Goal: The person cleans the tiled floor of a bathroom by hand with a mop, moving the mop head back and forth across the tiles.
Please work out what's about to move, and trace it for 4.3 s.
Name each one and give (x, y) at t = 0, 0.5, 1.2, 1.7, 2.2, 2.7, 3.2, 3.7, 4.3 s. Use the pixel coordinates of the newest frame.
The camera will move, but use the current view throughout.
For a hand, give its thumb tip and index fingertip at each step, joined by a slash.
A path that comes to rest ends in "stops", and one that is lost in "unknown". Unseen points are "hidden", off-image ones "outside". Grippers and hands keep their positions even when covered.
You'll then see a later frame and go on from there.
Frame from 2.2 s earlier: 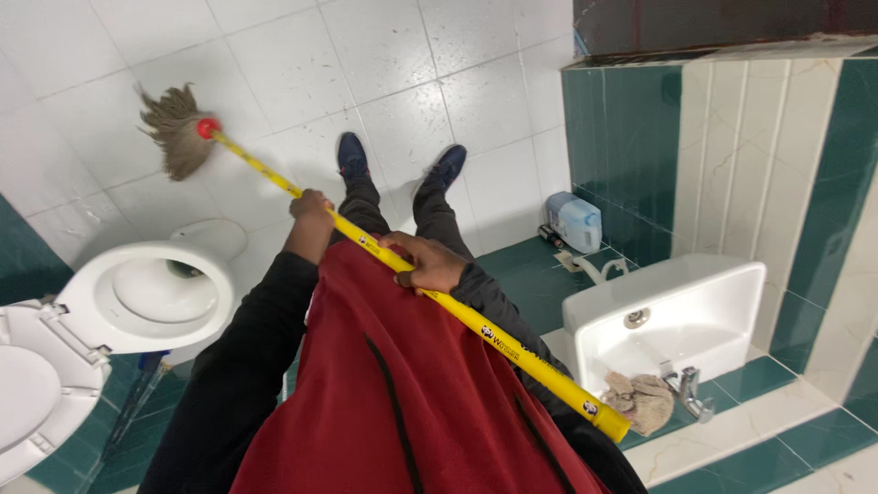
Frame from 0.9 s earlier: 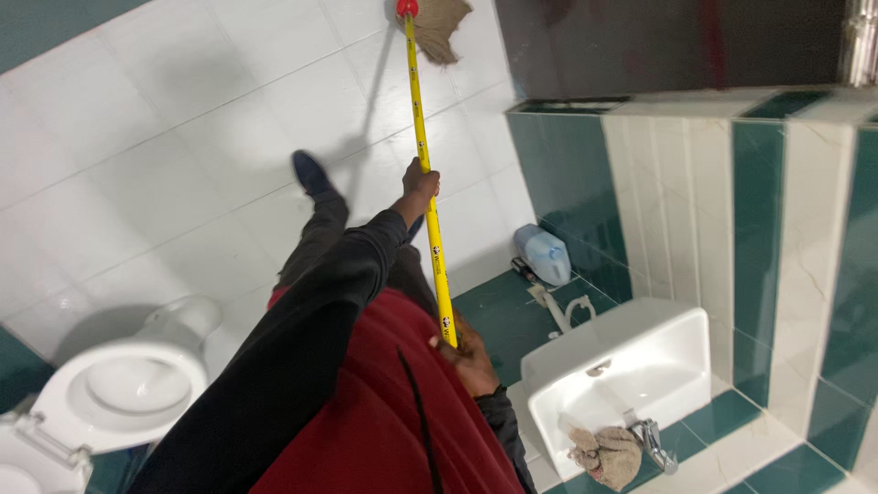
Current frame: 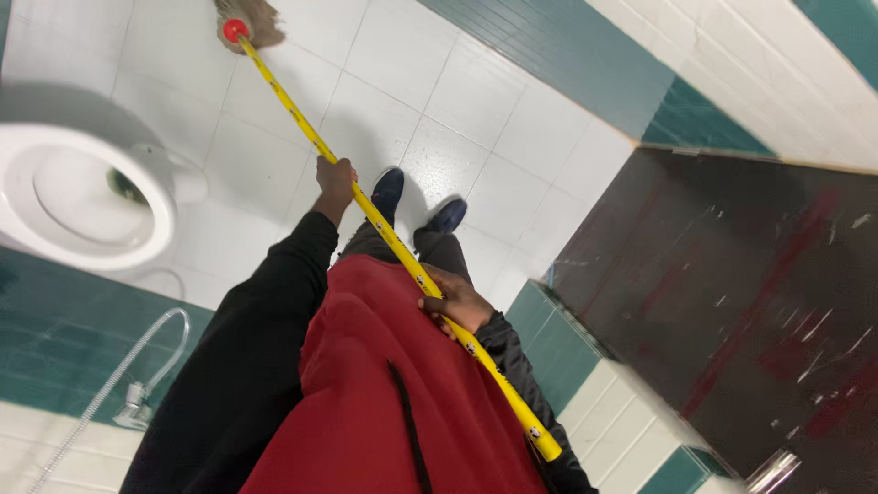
string mop with yellow handle: (329, 156) (370, 192) (417, 247) (350, 200) (393, 217) (466, 255) (436, 201) (436, 231) (529, 315)
left hand: (347, 160)/(337, 159) (397, 190)/(385, 193) (451, 225)/(440, 242) (368, 171)/(371, 178) (409, 200)/(407, 208) (470, 231)/(470, 243) (444, 173)/(445, 182) (435, 199)/(435, 204) (514, 280)/(518, 279)
right hand: (420, 305)/(413, 263) (520, 283)/(498, 261) (563, 256)/(554, 247) (476, 240)/(460, 218) (498, 230)/(492, 210) (559, 202)/(550, 197) (572, 165)/(549, 148) (550, 201)/(519, 190) (590, 255)/(561, 265)

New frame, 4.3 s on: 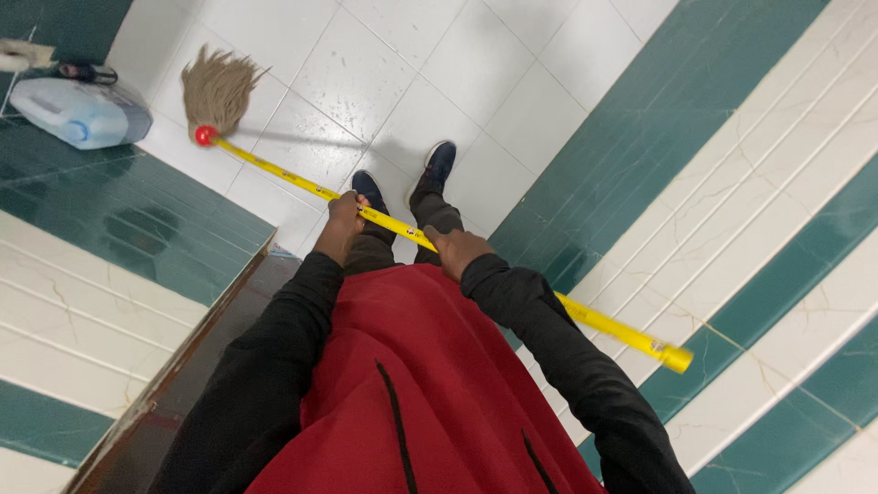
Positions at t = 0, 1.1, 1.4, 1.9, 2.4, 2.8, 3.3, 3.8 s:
string mop with yellow handle: (329, 196) (467, 115) (412, 206) (417, 225) (555, 69) (571, 48) (476, 208) (484, 218)
left hand: (355, 188)/(355, 193) (484, 111)/(485, 115) (433, 197)/(429, 202) (443, 217)/(429, 226) (581, 75)/(546, 86) (593, 53)/(574, 63) (491, 189)/(487, 193) (496, 196)/(488, 203)
right hand: (447, 258)/(428, 229) (556, 136)/(553, 128) (495, 232)/(487, 214) (500, 258)/(501, 240) (633, 131)/(641, 113) (661, 103)/(663, 76) (561, 210)/(551, 194) (567, 209)/(565, 191)

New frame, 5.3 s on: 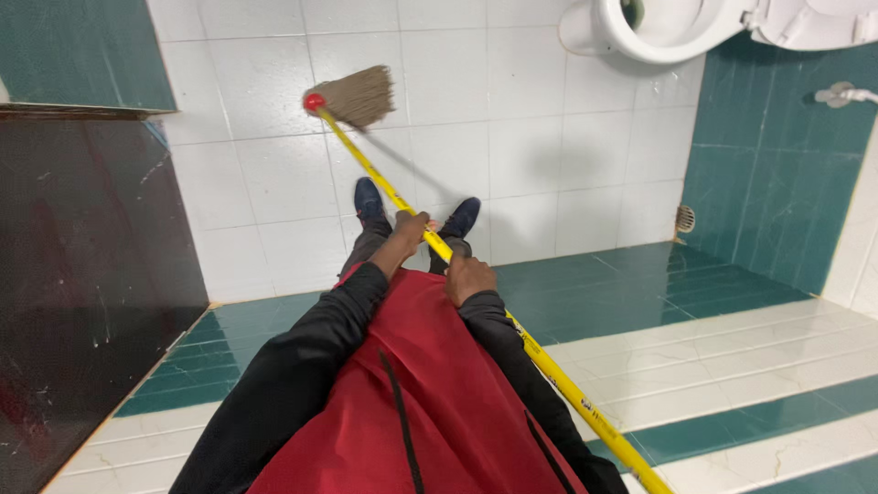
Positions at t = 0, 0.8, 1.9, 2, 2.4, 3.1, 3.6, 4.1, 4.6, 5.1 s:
string mop with yellow handle: (405, 207) (471, 180) (369, 100) (335, 95) (314, 71) (533, 24) outside outside outside outside
left hand: (431, 211)/(427, 214) (492, 200)/(473, 200) (397, 119)/(387, 120) (365, 115)/(353, 114) (340, 90)/(318, 91) (533, 61)/(521, 48) (536, 11)/(528, 4) outside outside outside
right hand: (447, 271)/(460, 259) (523, 254)/(533, 254) (407, 161)/(418, 144) (381, 148)/(390, 134) (364, 118)/(373, 109) (534, 88)/(543, 92) (452, 102)/(465, 120) (362, 35)/(382, 58) outside outside

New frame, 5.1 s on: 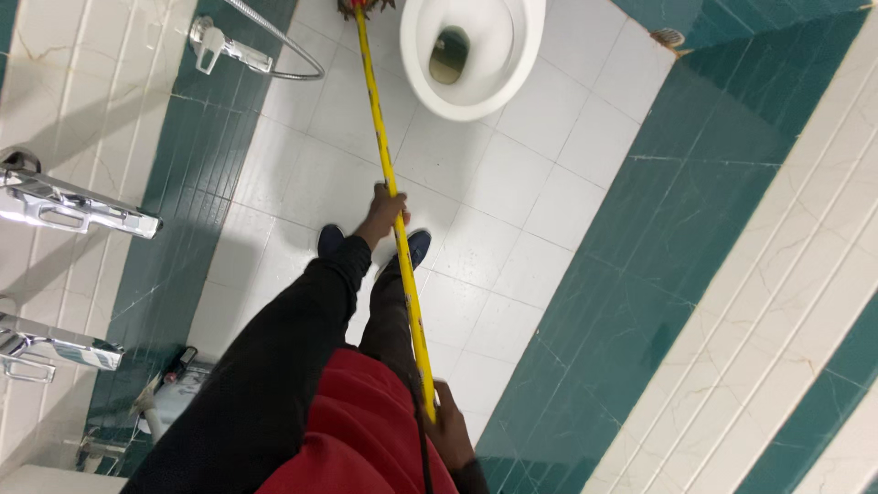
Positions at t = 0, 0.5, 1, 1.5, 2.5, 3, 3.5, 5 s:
string mop with yellow handle: (391, 184) (390, 191) (407, 138) (369, 183) (377, 142) (418, 303) (477, 328) (660, 138)
left hand: (405, 195)/(394, 191) (401, 205)/(392, 208) (418, 150)/(407, 146) (388, 192)/(376, 187) (395, 152)/(390, 141) (430, 315)/(422, 295) (481, 339)/(480, 323) (636, 155)/(618, 126)
right hand: (420, 404)/(429, 383) (387, 294)/(409, 269) (415, 243)/(425, 217) (358, 295)/(384, 268) (362, 242)/(390, 216) (392, 404)/(416, 379) (426, 407)/(452, 390) (686, 220)/(683, 199)

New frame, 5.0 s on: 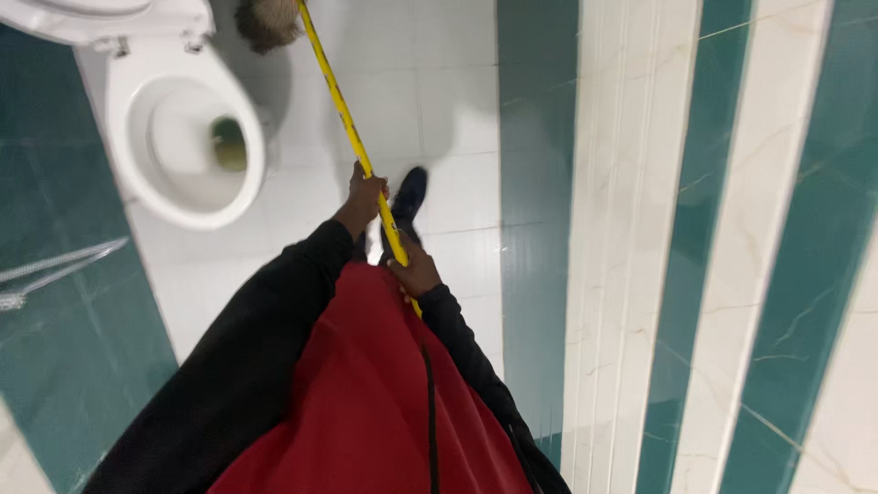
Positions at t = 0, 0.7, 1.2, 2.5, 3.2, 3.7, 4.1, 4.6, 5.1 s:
string mop with yellow handle: (368, 169) (459, 195) (387, 298) (411, 434) (307, 416) (252, 443) (373, 451) (451, 480) (350, 486)
left hand: (385, 179)/(358, 157) (469, 213)/(462, 186) (393, 321)/(385, 293) (410, 444)/(412, 418) (327, 416)/(321, 396) (278, 426)/(259, 409) (390, 441)/(368, 422) (458, 481)/(455, 461) (371, 475)/(364, 465)
right hand: (394, 264)/(400, 232) (430, 286)/(452, 262) (354, 399)/(375, 371) outside outside/(322, 482) outside outside outside outside

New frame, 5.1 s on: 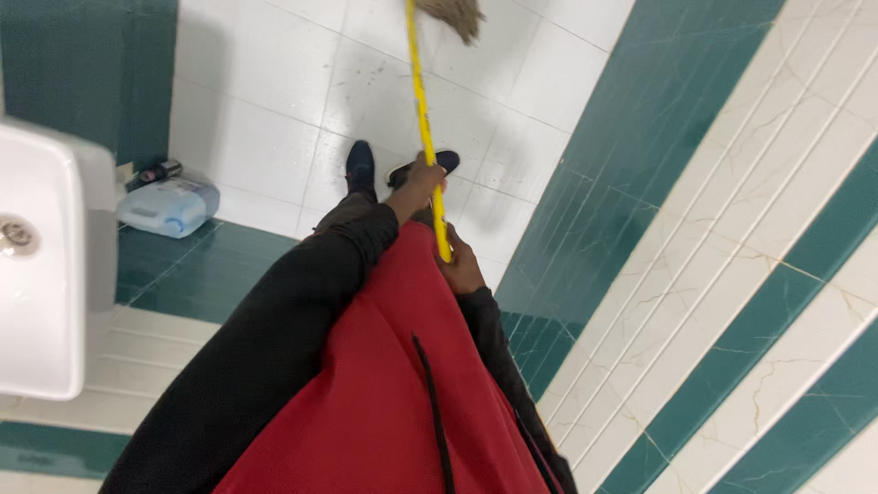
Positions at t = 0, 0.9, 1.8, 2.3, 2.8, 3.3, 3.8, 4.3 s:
string mop with yellow handle: (428, 151) (444, 214) (496, 271) (343, 230) (390, 260) (538, 335) (512, 312) (401, 289)
left hand: (443, 167)/(436, 155) (453, 221)/(439, 211) (504, 284)/(489, 275) (362, 219)/(363, 223) (410, 248)/(407, 250) (559, 359)/(551, 365) (530, 311)/(524, 309) (433, 269)/(419, 266)
right hand: (436, 255)/(450, 223) (476, 316)/(482, 283) (489, 362)/(505, 336) (401, 322)/(395, 284) (442, 345)/(441, 312) (554, 428)/(555, 403) (541, 401)/(537, 376) (466, 373)/(452, 335)

